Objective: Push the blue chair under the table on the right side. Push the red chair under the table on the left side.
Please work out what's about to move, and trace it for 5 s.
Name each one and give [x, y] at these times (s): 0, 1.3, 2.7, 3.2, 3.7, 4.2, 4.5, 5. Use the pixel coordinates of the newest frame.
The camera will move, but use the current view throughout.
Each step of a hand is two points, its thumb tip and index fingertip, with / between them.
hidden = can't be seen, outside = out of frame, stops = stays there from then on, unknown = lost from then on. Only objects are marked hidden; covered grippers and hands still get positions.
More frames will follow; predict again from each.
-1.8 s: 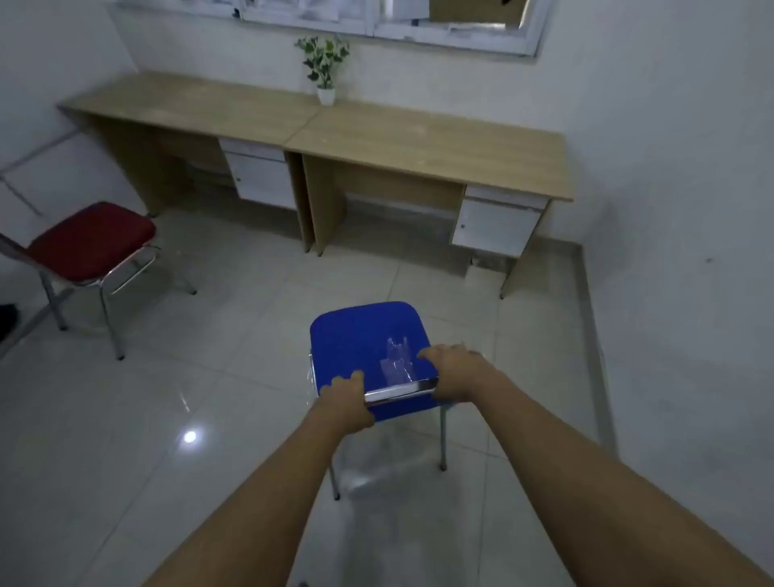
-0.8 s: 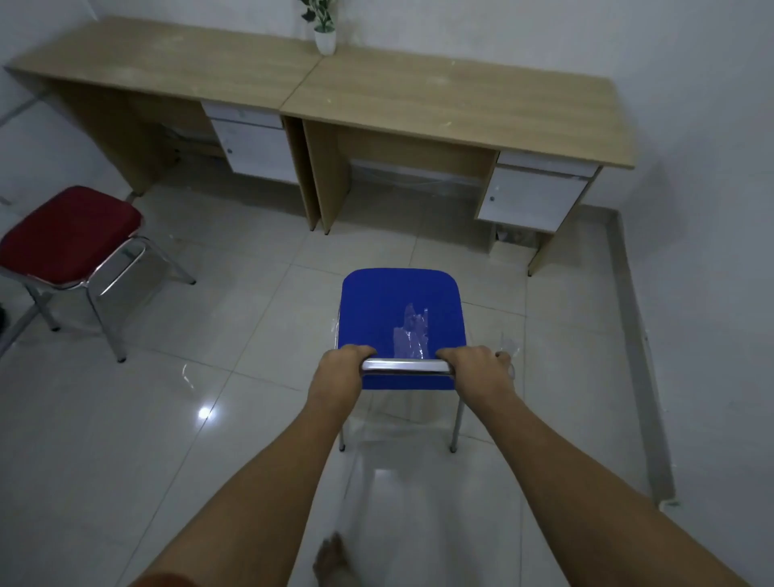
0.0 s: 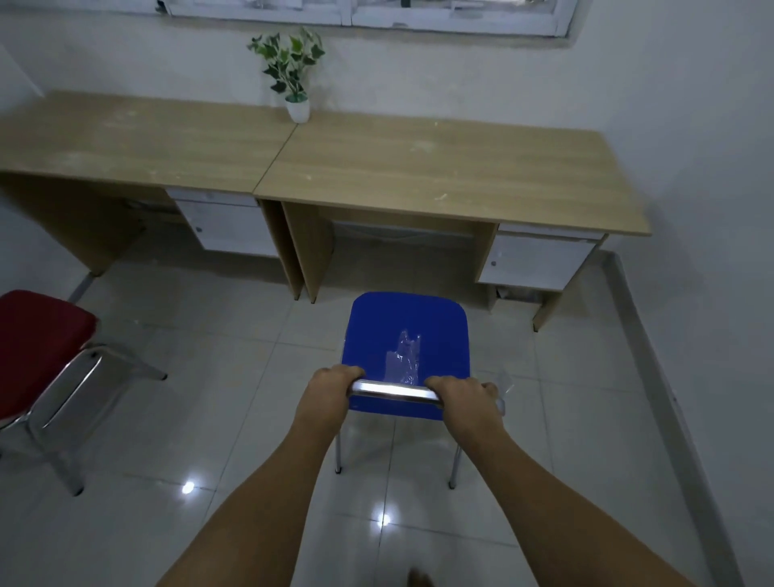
blue chair: [405, 357] [403, 265] [401, 257] [355, 250] stops
left hand: [359, 386]/[362, 380] [361, 221]/[368, 217] [377, 206]/[380, 192] [315, 170]/[299, 151] [4, 217]/outside outside outside outside
right hand: [452, 403]/[433, 393] [427, 233]/[414, 226] [431, 208]/[429, 197] [344, 172]/[347, 152] [65, 200]/[70, 179] outside outside outside

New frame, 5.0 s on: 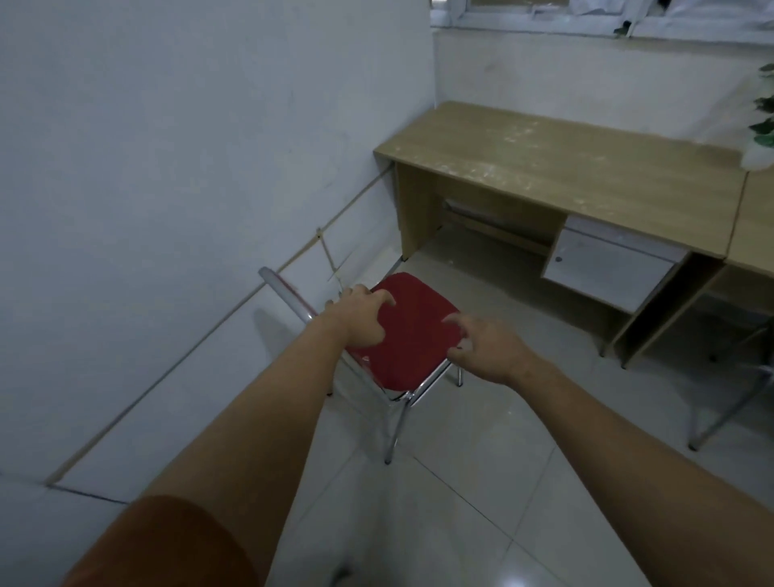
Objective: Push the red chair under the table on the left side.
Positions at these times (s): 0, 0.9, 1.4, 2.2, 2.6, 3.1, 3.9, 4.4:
red chair: [393, 339] [388, 331] [395, 322] [434, 288] [441, 275] [447, 265] [451, 257] [464, 248]
left hand: [374, 335]/[392, 305] [288, 293]/[293, 292] [294, 278]/[304, 279] [357, 230]/[365, 234] [375, 207]/[380, 206] [378, 198]/[384, 197] [382, 194]/[390, 194] [406, 182]/[411, 180]
right hand: [445, 350]/[443, 321] [320, 337]/[334, 322] [341, 327]/[337, 307] [424, 276]/[415, 259] [426, 248]/[419, 231] [430, 237]/[418, 215] [414, 214]/[416, 212] [436, 201]/[438, 198]

